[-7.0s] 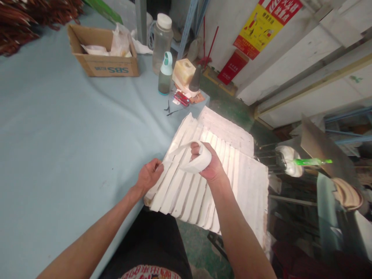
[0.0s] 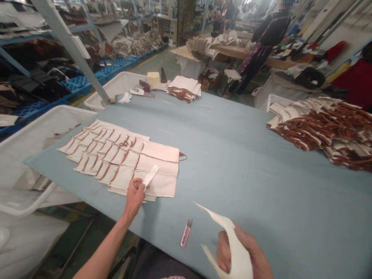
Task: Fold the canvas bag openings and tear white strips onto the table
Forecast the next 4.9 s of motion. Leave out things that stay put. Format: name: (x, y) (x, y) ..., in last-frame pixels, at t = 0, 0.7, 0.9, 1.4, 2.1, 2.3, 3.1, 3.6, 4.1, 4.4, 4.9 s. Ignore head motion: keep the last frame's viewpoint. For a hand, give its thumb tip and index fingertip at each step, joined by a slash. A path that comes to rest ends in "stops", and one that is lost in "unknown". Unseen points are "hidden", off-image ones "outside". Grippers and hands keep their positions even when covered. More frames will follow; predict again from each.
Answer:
bundle of white fabric strips: (238, 252) (225, 257) (222, 262) (210, 266) (217, 262) (202, 251) (208, 240) (235, 258) (230, 277) (232, 277) outside
white fabric strip: (149, 177) (148, 191) stops
left hand: (145, 181)/(145, 181) (147, 193)/(150, 184) (141, 193)/(147, 184) (128, 194)/(135, 193) (151, 202)/(154, 210) (164, 212)/(175, 218) (199, 232)/(219, 243) outside/(237, 277) outside outside outside
right hand: (230, 225)/(224, 246) (217, 221)/(213, 242) (213, 223)/(209, 246) (202, 228)/(197, 250) (209, 228)/(205, 240) (203, 227)/(197, 233) (207, 237)/(214, 248) (238, 243)/(239, 250) (249, 269)/(233, 259) outside/(244, 258) outside/(221, 254)

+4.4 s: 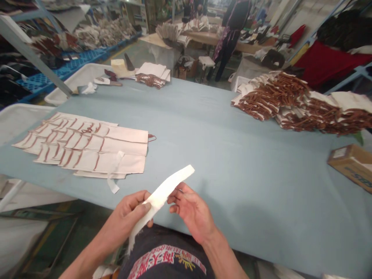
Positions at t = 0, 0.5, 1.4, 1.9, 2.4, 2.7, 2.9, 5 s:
bundle of white fabric strips: (157, 200) (146, 209) (138, 220) (122, 217) (96, 211) (82, 215) (56, 221) hidden
white fabric strip: hidden hidden hidden hidden hidden hidden (126, 191) (147, 137)
left hand: (155, 203)/(151, 215) (155, 197)/(153, 206) (146, 205)/(146, 210) (131, 199)/(132, 201) (108, 196)/(99, 209) (85, 198)/(93, 211) (67, 200)/(73, 214) unknown
right hand: (180, 194)/(171, 188) (162, 208)/(154, 190) (151, 213)/(148, 220) (145, 202)/(143, 204) (112, 202)/(114, 206) (119, 192)/(116, 201) (126, 185)/(125, 192) (146, 128)/(152, 131)

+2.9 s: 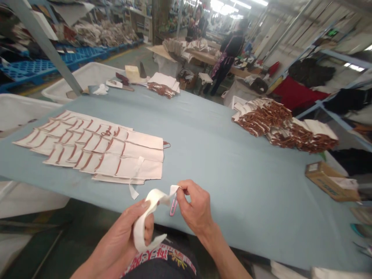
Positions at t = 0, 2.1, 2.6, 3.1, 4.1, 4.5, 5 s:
bundle of white fabric strips: (144, 219) hidden hidden (56, 177) outside (18, 191) (29, 230)
white fabric strip: (169, 195) (173, 144) (161, 160) (158, 182) stops
right hand: (178, 188)/(176, 194) (181, 137)/(183, 139) (159, 178)/(156, 178) (152, 193)/(155, 185) (137, 191)/(133, 192) (125, 199)/(126, 204) (121, 217)/(113, 218)

